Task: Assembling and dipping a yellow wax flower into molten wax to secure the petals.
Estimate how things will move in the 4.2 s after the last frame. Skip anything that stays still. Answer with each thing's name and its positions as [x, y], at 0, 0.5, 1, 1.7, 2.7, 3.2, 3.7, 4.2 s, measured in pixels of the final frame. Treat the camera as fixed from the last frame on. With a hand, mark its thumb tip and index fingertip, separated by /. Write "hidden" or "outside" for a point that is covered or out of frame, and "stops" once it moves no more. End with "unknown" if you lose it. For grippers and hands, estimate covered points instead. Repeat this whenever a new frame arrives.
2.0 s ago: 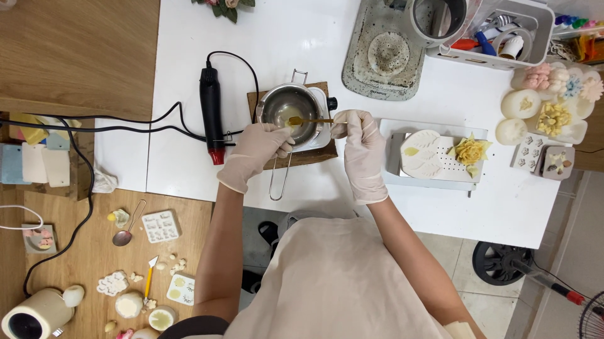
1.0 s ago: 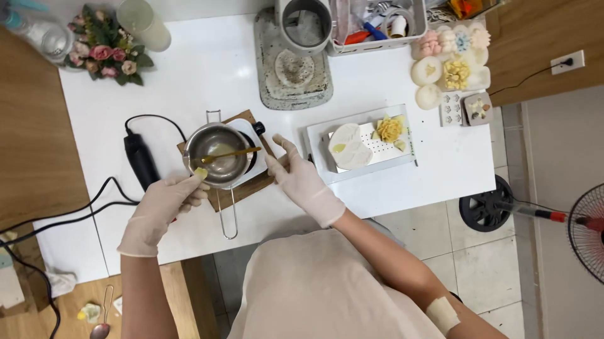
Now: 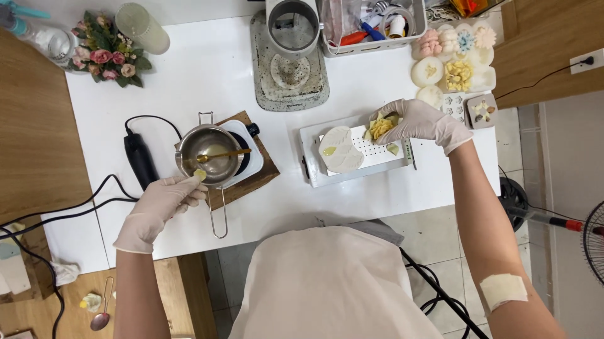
yellow wax flower: [382, 127] [366, 107] [232, 159] [221, 162] [206, 166] stops
left hand: [199, 176]/[203, 191] [206, 173]/[209, 189] [195, 178]/[198, 197] [205, 174]/[209, 189] [184, 189]/[196, 190] [183, 177]/[203, 176] stops
right hand: [381, 145]/[375, 123] [370, 109]/[366, 97] [232, 151]/[227, 151] [222, 155]/[222, 153] [212, 160]/[210, 153] stops

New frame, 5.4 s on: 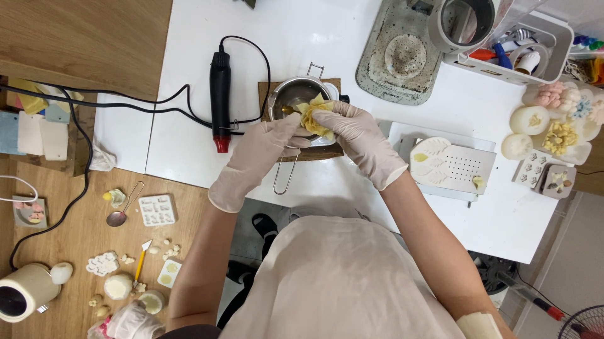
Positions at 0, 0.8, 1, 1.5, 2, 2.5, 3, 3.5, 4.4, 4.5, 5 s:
yellow wax flower: [314, 116] [319, 103] [322, 95] [323, 93] [326, 93] [329, 94] [328, 95] [328, 94] [332, 89] [333, 88] [327, 85]
left hand: [296, 115]/[308, 132] [296, 108]/[307, 113] [292, 101]/[306, 96] [289, 81]/[312, 79] [307, 82]/[317, 83] [322, 91]/[323, 84] [322, 92]/[324, 84] [324, 94]/[323, 84] [313, 96]/[307, 80] [317, 97]/[307, 77] [323, 94]/[313, 73]
right hand: [320, 114]/[316, 108] [325, 99]/[322, 95] [325, 91]/[322, 86] [340, 84]/[328, 81] [343, 85]/[332, 82] [343, 88]/[334, 84] [340, 91]/[334, 85] [341, 88]/[333, 83] [355, 79]/[341, 75] [356, 80]/[342, 75] [367, 79]/[335, 80]

